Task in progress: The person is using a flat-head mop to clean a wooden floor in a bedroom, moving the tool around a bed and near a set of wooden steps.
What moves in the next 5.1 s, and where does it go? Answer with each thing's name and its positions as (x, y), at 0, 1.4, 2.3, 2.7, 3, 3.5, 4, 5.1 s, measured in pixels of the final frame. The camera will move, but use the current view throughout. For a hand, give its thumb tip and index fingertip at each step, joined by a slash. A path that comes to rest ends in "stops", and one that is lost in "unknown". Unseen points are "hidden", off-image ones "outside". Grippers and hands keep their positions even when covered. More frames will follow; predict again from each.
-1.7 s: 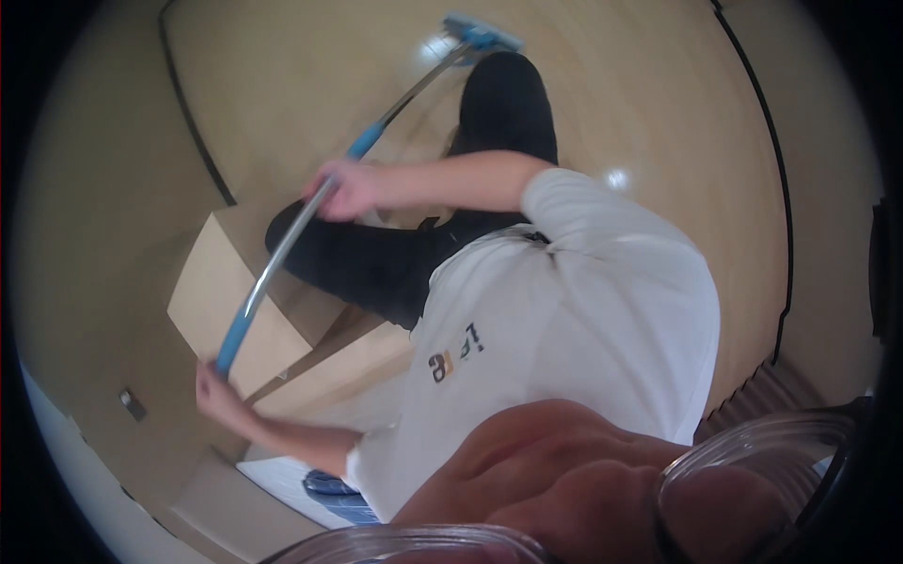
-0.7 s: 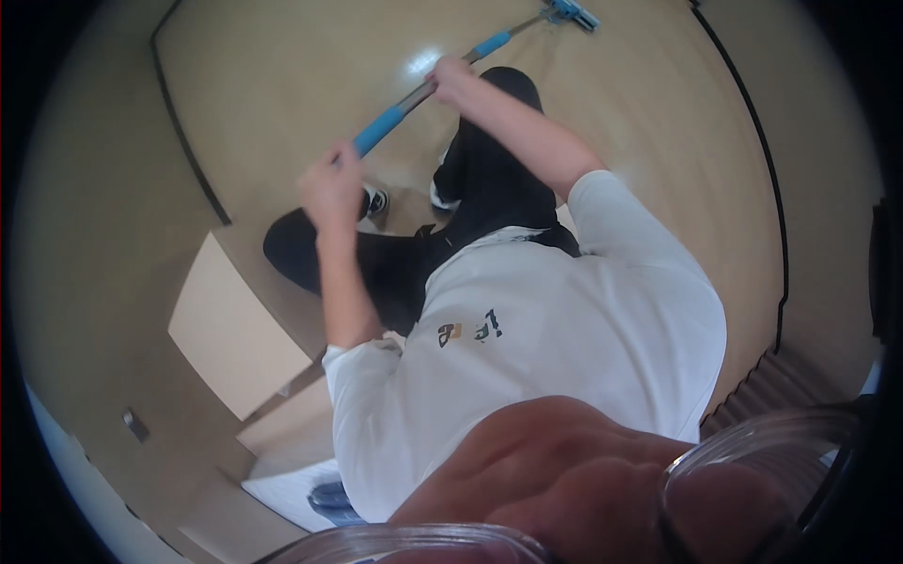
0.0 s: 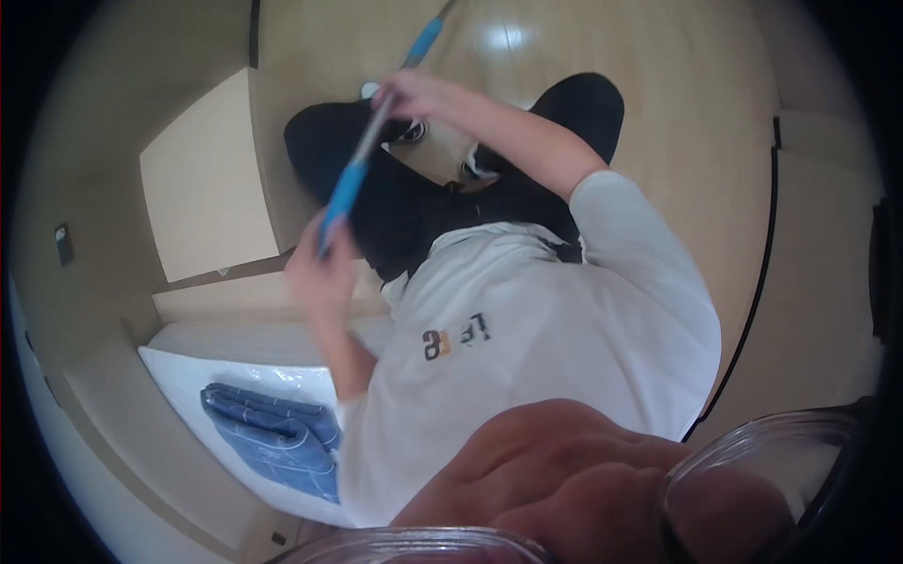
blue and silver flat-head mop: (422, 44) (414, 52) (527, 83) (399, 42) (318, 3) (556, 86) (344, 28) (396, 3)
left hand: (316, 251)/(312, 246) (450, 74)/(452, 71) (575, 94)/(580, 103) (438, 43)/(442, 47) (340, 16)/(350, 24) (637, 134)/(638, 157) (383, 38)/(390, 43) (464, 42)/(476, 52)
right hand: (363, 118)/(361, 128) (552, 178)/(558, 165) (727, 256)/(719, 240) (532, 158)/(533, 160) (352, 88)/(358, 85) (751, 294)/(750, 253) (400, 141)/(411, 140) (500, 131)/(497, 114)

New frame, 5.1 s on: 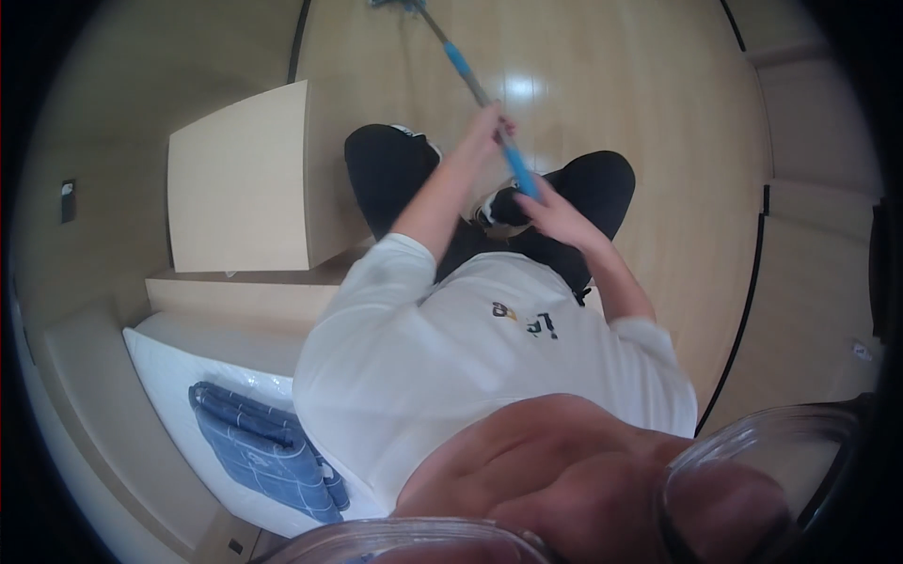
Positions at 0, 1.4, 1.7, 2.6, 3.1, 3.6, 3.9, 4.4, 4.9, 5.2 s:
blue and silver flat-head mop: (459, 61) (520, 108) (412, 227) (450, 162) (475, 124) (534, 74) (511, 83) (501, 97) (516, 92) (541, 147)
left hand: (505, 108)/(514, 119) (447, 208)/(454, 205) (287, 412)/(280, 389) (319, 340)/(319, 323) (412, 295)/(414, 282) (548, 200)/(548, 200) (485, 202)/(485, 210) (498, 202)/(498, 206) (468, 235)/(478, 232) (389, 302)/(400, 294)
right hand: (530, 200)/(527, 183) (498, 100)/(491, 103) (400, 215)/(399, 221) (421, 174)/(417, 182) (456, 141)/(455, 151) (538, 168)/(529, 174) (474, 179)/(480, 177) (478, 182)/(476, 174) (500, 174)/(499, 168) (530, 171)/(527, 169)

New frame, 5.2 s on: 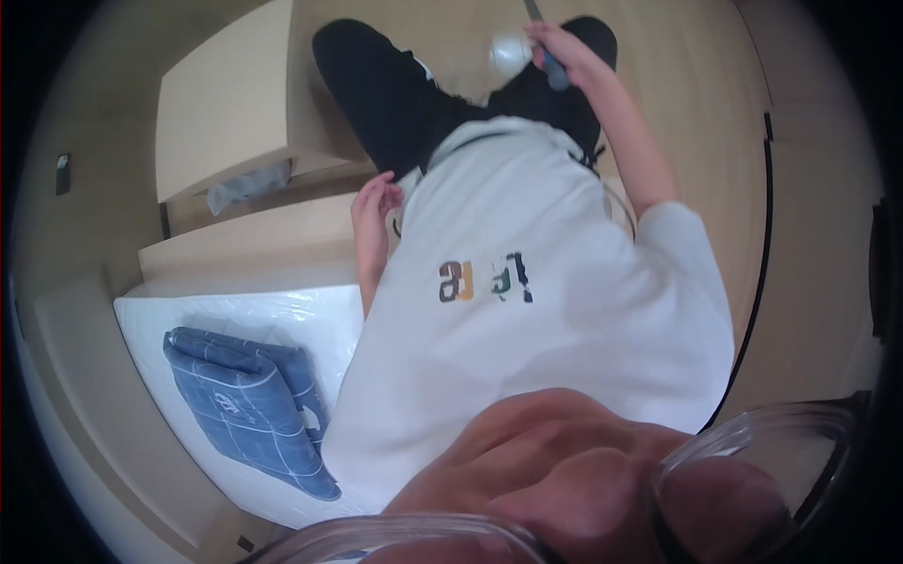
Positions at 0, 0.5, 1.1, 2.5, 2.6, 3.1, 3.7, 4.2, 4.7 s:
blue and silver flat-head mop: (533, 10) (546, 85) (524, 25) (495, 40) (471, 35) (429, 21) outside (468, 21) outside
left hand: (382, 181)/(395, 175) (401, 169)/(408, 167) (380, 186)/(384, 185) (379, 187)/(379, 189) (386, 178)/(387, 180) (434, 141)/(439, 150) (489, 59)/(483, 67) (357, 241)/(372, 199) (523, 71)/(516, 73)
right hand: (526, 32)/(523, 35) (583, 164)/(588, 126) (529, 51)/(537, 57) (481, 16)/(486, 30) (453, 22)/(454, 30) (415, 90)/(415, 103) (452, 6)/(455, 9) (416, 69)/(409, 88) (508, 7)/(507, 17)

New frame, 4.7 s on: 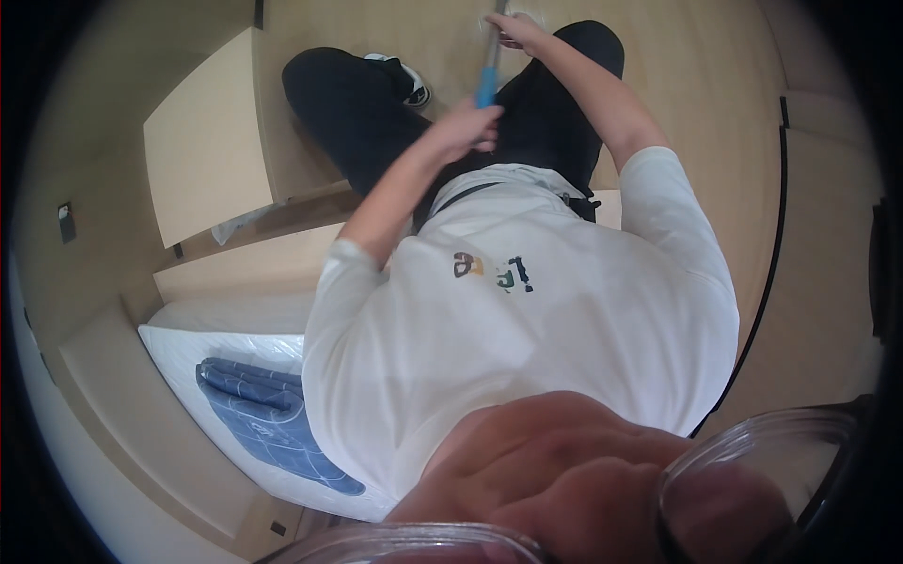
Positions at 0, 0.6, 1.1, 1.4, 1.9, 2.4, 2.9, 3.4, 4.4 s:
blue and silver flat-head mop: (498, 11) (386, 91) outside (455, 24) (389, 52) (433, 35) (429, 24) (446, 17) (461, 4)
left hand: (501, 112)/(494, 114) (177, 323)/(166, 296) (445, 92)/(445, 85) (260, 186)/(273, 126) (377, 253)/(353, 235) (443, 193)/(429, 198) (321, 234)/(337, 227) (390, 178)/(389, 186) (461, 140)/(460, 142)
right hand: (491, 17)/(491, 27) (300, 145)/(289, 158) (535, 2)/(526, 10) (474, 11)/(462, 20) (413, 23)/(418, 27) (439, 23)/(441, 29) (419, 37)/(414, 48) (432, 23)/(433, 26) (439, 27)/(434, 41)

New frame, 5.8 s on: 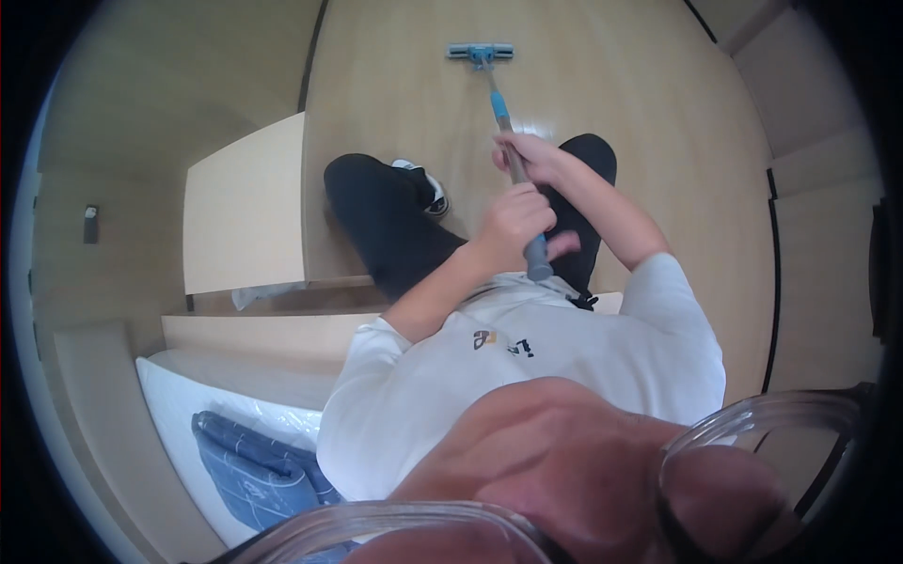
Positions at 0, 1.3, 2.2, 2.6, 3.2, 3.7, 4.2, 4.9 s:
blue and silver flat-head mop: (499, 106) (456, 95) (601, 219) (437, 78) (383, 247) (536, 114) (435, 199) (554, 98)
left hand: (558, 237)/(549, 219) (484, 118)/(485, 119) (647, 247)/(652, 258) (458, 151)/(463, 162) (260, 431)/(267, 385) (528, 177)/(525, 175) (304, 335)/(297, 307) (554, 211)/(550, 209)
right hand: (501, 144)/(502, 150) (514, 177)/(529, 181) (713, 354)/(706, 339) (448, 181)/(458, 175) (398, 205)/(408, 210) (532, 107)/(529, 116) (387, 229)/(379, 236) (553, 115)/(550, 126)

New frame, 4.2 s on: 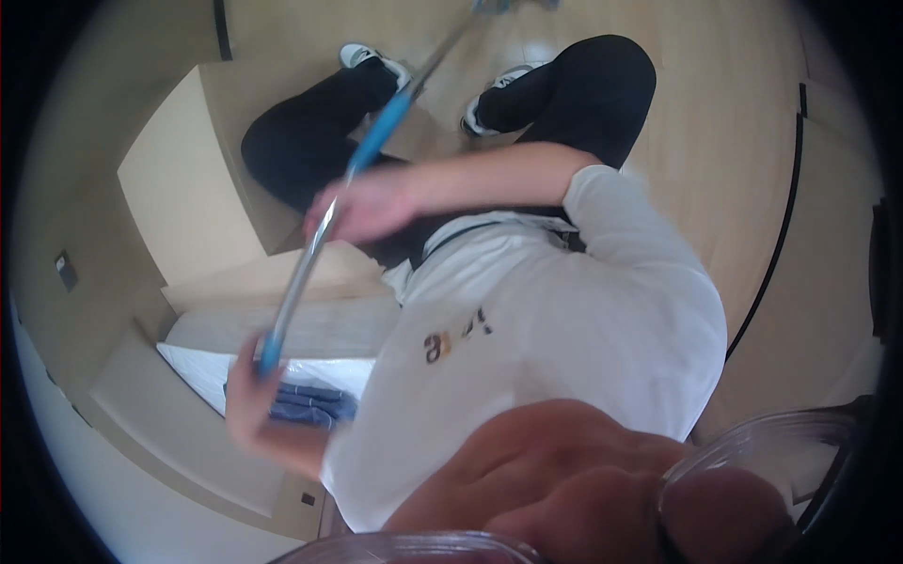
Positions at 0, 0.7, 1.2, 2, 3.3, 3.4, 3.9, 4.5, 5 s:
blue and silver flat-head mop: (380, 133) outside (397, 81) outside (403, 68) (406, 97) outside outside outside
left hand: (288, 364)/(269, 332) (555, 130)/(548, 124) (222, 438)/(203, 405) (483, 140)/(491, 135) (358, 317)/(353, 309) (362, 354)/(356, 341) (584, 75)/(572, 77) (488, 110)/(482, 118) (496, 90)/(495, 102)
right hand: (326, 204)/(319, 217) outside (351, 124)/(361, 124) outside (381, 93)/(379, 107) (382, 118)/(383, 129) outside (466, 11)/(464, 23) (476, 4)/(476, 20)

